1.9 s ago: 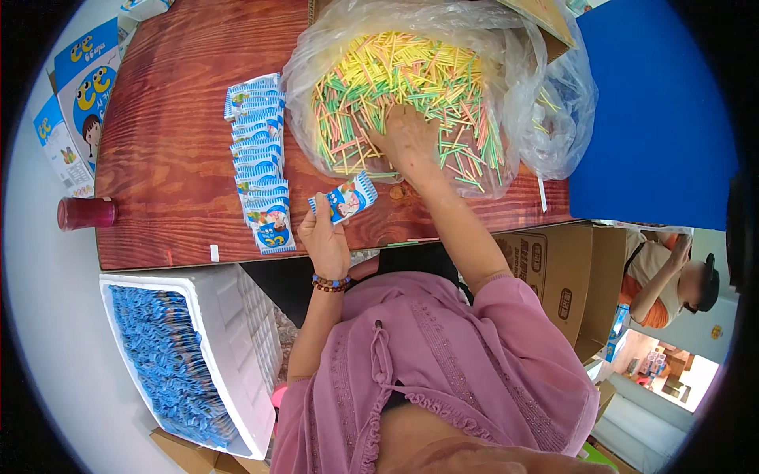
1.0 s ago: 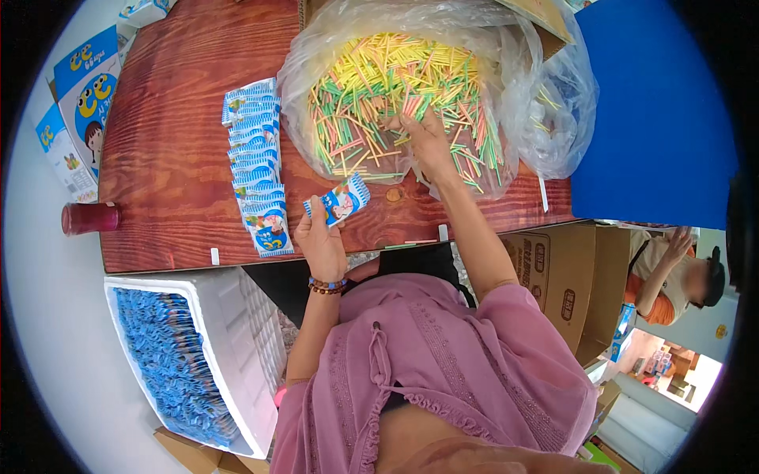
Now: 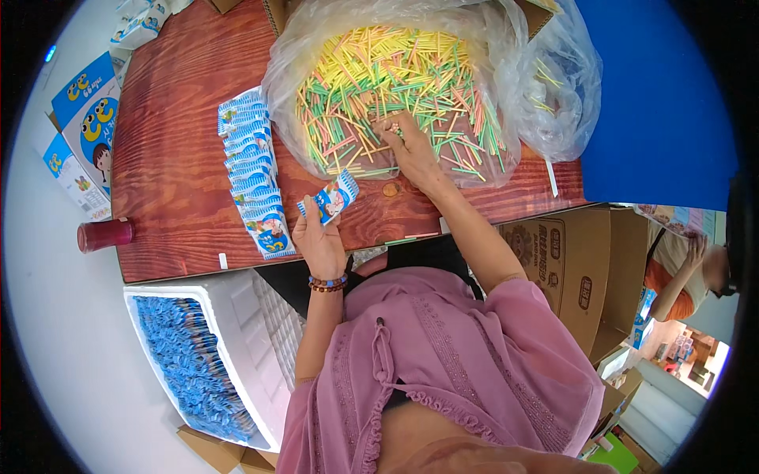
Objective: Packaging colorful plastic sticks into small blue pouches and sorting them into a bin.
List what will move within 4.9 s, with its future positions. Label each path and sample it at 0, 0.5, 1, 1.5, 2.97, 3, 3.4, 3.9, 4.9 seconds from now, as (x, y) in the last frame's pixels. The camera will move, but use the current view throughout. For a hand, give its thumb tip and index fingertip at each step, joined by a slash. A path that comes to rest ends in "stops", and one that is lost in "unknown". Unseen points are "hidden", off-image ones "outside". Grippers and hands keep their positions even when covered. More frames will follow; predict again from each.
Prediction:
small blue pouch: (331, 199) (336, 186) (346, 170) (339, 175) (300, 226) (291, 232) (268, 214) (268, 207) hidden
handful of colorful plastic sticks: (395, 127) (413, 121) (395, 132) (367, 153) hidden hidden hidden hidden hidden
batch of filled blue pouches: (253, 180) (253, 180) (253, 180) (253, 180) (253, 180) (253, 180) (253, 180) (256, 164) (247, 204)
left hand: (306, 202)/(319, 202) (309, 187)/(325, 187) (320, 172)/(338, 169) (314, 176)/(330, 163) (321, 242)/(251, 245) (320, 240)/(247, 248) (296, 214)/(233, 213) stops
right hand: (385, 133)/(385, 127) (395, 117)/(389, 116) (404, 121)/(400, 113) (368, 147)/(359, 144) (317, 209)/(313, 210) (308, 214)/(304, 216) (273, 189)/(271, 182) (256, 104)/(256, 91) (243, 179)/(254, 174)

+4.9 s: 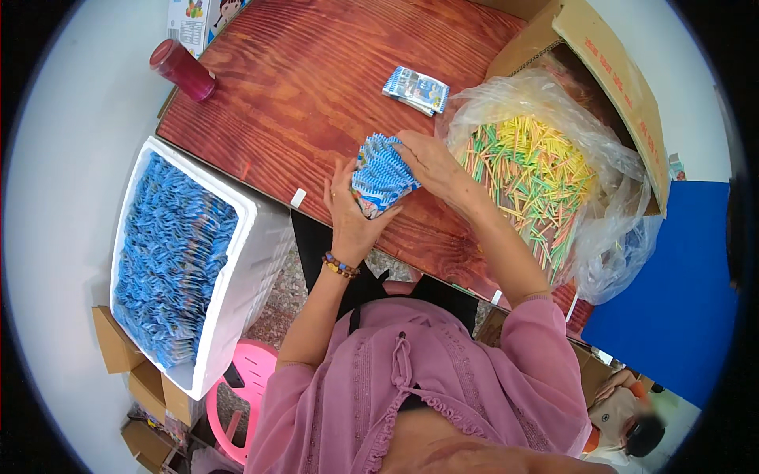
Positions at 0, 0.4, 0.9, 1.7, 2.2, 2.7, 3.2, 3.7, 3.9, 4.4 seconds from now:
batch of filled blue pouches: (383, 173) (381, 176) (384, 181) (392, 188) (389, 189) (186, 230) (205, 217) (211, 218) (208, 221) (208, 231)
left hand: (398, 208)/(353, 164) (389, 210)/(352, 164) (394, 218)/(361, 171) (392, 226)/(378, 177) (395, 215)/(371, 180) (219, 243)/(181, 225) (235, 225)/(202, 214) (245, 223)/(207, 208) (248, 223)/(208, 209) (231, 240)/(199, 216)
right hand: (394, 149)/(399, 151) (401, 200)/(387, 151) (410, 192)/(393, 152) (402, 228)/(407, 155) (404, 211)/(402, 165) (210, 233)/(194, 192) (220, 218)/(222, 187) (229, 214)/(209, 197) (219, 224)/(211, 213) (221, 218)/(219, 211)

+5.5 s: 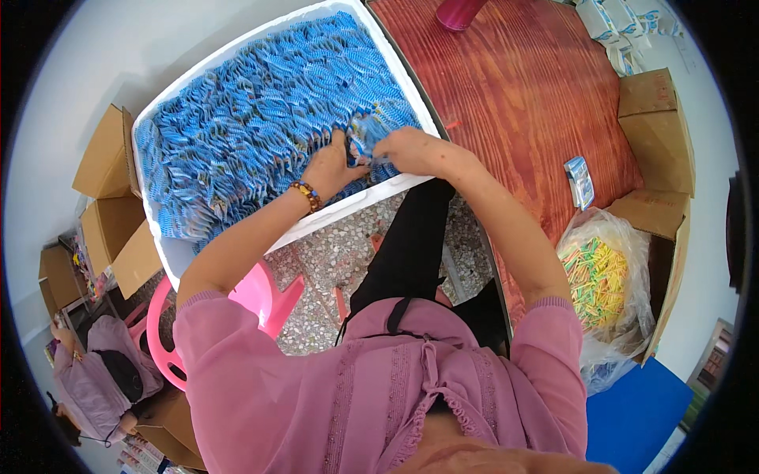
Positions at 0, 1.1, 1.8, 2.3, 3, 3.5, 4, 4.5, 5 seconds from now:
batch of filled blue pouches: (370, 137) (366, 142) (358, 142) (358, 145) (365, 148) (363, 153) (366, 149) (355, 152) (362, 149)
left hand: (368, 171)/(341, 142) (363, 166)/(337, 139) (357, 165)/(342, 160) (358, 173)/(340, 171) (351, 153)/(341, 163) (350, 166)/(336, 173) (348, 161)/(333, 168) (348, 167)/(334, 170) (360, 157)/(342, 167)
right hand: (396, 158)/(383, 160) (395, 163)/(385, 168) (372, 156)/(364, 159) (365, 149)/(374, 143) (374, 128)/(376, 132) (371, 148)/(370, 152) (387, 147)/(384, 143) (361, 150)/(359, 148) (371, 133)/(371, 129)

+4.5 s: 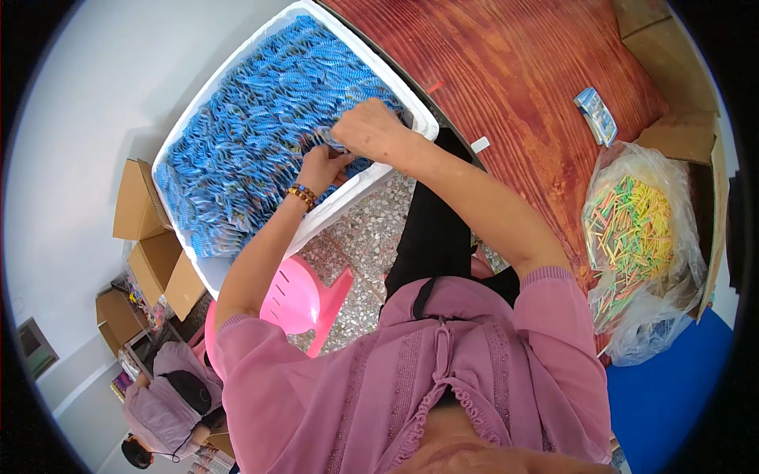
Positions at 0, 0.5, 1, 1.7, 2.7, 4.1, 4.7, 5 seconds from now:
batch of filled blue pouches: (353, 141) (362, 136) (335, 138) hidden hidden hidden hidden hidden
stack of empty blue pouches: hidden hidden hidden hidden (656, 333) (632, 381) (616, 359) (603, 356)
clear plastic bag with a few yellow sticks: (648, 331) (648, 331) (648, 331) (648, 331) (648, 331) (661, 313) (638, 324) (638, 324)
left hand: (353, 157)/(343, 163) (361, 145)/(349, 158) (337, 164)/(314, 172) (593, 112)/(596, 96) (639, 332)/(647, 342) (636, 347)/(640, 340) (632, 342)/(622, 344) (619, 334)/(611, 337)
right hand: (354, 139)/(353, 137) (359, 119)/(359, 115) (502, 181)/(503, 173) (576, 274)/(575, 272) (643, 312)/(644, 306) (630, 380)/(632, 378) (606, 355)/(611, 343) (592, 353)/(595, 334)

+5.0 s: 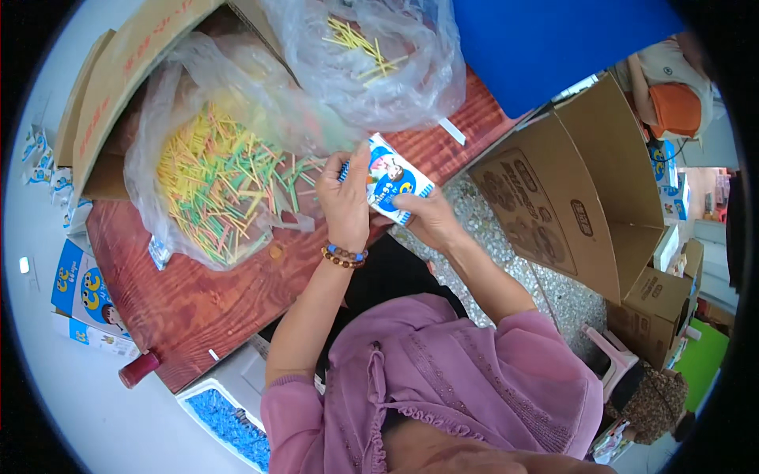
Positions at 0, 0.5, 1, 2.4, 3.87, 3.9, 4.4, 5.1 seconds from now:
stack of empty blue pouches: (389, 181) (548, 239) (380, 277) (353, 266) (579, 275) (595, 301) (331, 283) (258, 322)
left hand: (354, 148)/(363, 161) (324, 222)/(320, 208) (345, 246)/(375, 240) (373, 288)/(350, 256) (271, 275)/(273, 258) (267, 275)/(267, 256) (292, 296)/(278, 265) (257, 301)/(271, 298)
right hand: (392, 199)/(380, 171) (505, 241)/(491, 198) (410, 259)/(398, 245) (377, 260)/(371, 245) (403, 250)/(399, 223) (421, 242)/(415, 215) (364, 273)/(364, 259) (297, 291)/(282, 266)

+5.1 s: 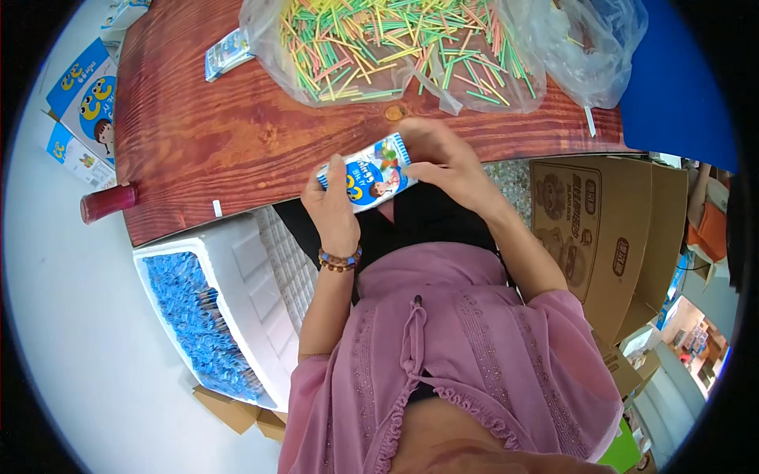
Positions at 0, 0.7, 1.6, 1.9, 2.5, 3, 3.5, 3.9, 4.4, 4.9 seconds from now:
stack of empty blue pouches: (366, 173) (420, 190) (245, 138) (271, 111) (277, 115) (266, 116) stops
small blue pouch: hidden hidden hidden hidden hidden (266, 118) (298, 134) (311, 136) (315, 153) (332, 154)
left hand: (337, 159)/(354, 163) (385, 173)/(378, 170) (226, 136)/(235, 134) (264, 115)/(259, 113) (264, 117)/(255, 114) (242, 124)/(244, 121) (292, 130)/(290, 124) (287, 135)/(291, 126) (294, 150)/(300, 142) (307, 154)/(314, 146)
right hand: (407, 168)/(400, 132) (485, 158)/(492, 156) (259, 126)/(256, 99) (280, 99)/(282, 80) (293, 81)/(289, 78) (286, 107)/(286, 107) (317, 113)/(314, 111) (327, 113)/(326, 115) (350, 143)/(335, 134) (315, 48)/(335, 42)

